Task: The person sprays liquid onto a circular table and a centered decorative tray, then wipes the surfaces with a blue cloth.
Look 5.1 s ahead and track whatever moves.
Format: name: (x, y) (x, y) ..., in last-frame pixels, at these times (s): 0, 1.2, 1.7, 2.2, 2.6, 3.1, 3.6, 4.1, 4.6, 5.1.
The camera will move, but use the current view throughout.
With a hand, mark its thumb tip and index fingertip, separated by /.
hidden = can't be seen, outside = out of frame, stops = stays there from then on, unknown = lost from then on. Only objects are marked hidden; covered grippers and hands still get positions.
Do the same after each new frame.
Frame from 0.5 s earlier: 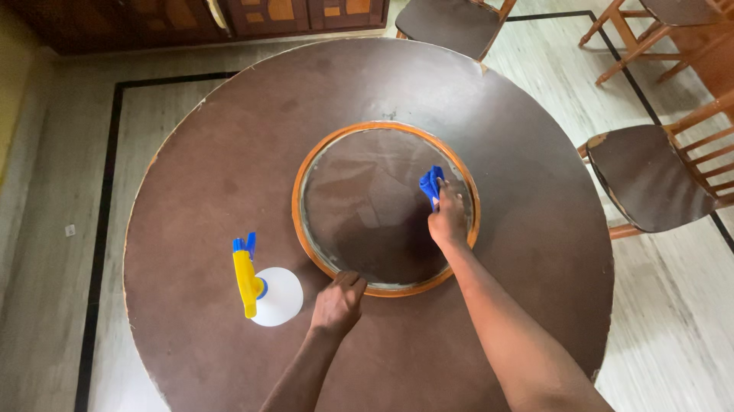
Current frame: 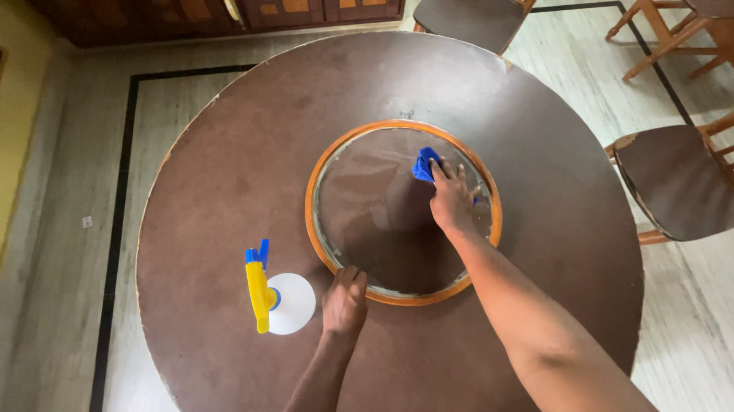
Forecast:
folded blue cloth: (436, 172) (410, 191) (409, 212) (411, 234) (427, 250) (460, 254) (469, 279) (462, 317) (448, 317) (448, 303)
left hand: (354, 286)/(359, 285) (352, 285)/(358, 285) (354, 289)/(359, 286) (355, 289)/(359, 283) (351, 288)/(358, 280) (345, 305)/(356, 280) (334, 354)/(344, 330) outside/(329, 392) (274, 384)/(265, 359) (295, 309)/(224, 258)
right hand: (442, 193)/(433, 160) (406, 210)/(387, 188) (406, 232)/(387, 209) (411, 249)/(394, 231) (436, 254)/(430, 241) (475, 242)/(464, 232) (497, 271)/(470, 259) (474, 320)/(462, 296) (457, 320)/(450, 296) (455, 306)/(451, 279)

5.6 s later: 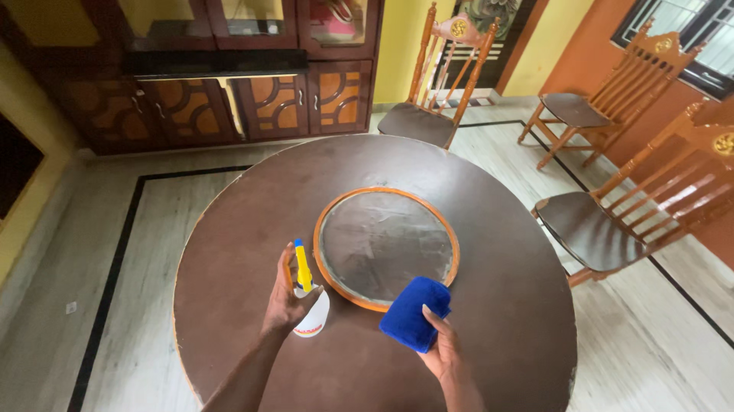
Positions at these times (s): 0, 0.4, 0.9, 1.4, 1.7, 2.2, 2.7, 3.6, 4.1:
folded blue cloth: (415, 314) (438, 313) (469, 339) (495, 360) (523, 369) (587, 384) (649, 405) outside outside
white spray bottle with yellow and blue nozzle: (309, 301) (321, 295) (337, 300) (375, 323) (403, 331) (456, 346) (481, 341) (573, 335) (590, 309)
left hand: (323, 291)/(289, 245) (331, 281)/(315, 242) (346, 285)/(333, 246) (388, 308)/(376, 270) (415, 320)/(407, 278) (469, 335)/(471, 294) (503, 326)/(507, 286) (602, 327)/(619, 291) (619, 297)/(635, 264)
right hand: (427, 310)/(420, 299) (445, 315)/(441, 302) (482, 342)/(475, 328) (513, 357)/(504, 345) (542, 369)/(531, 354) (607, 384)/(591, 365) (677, 409)/(656, 392) outside outside

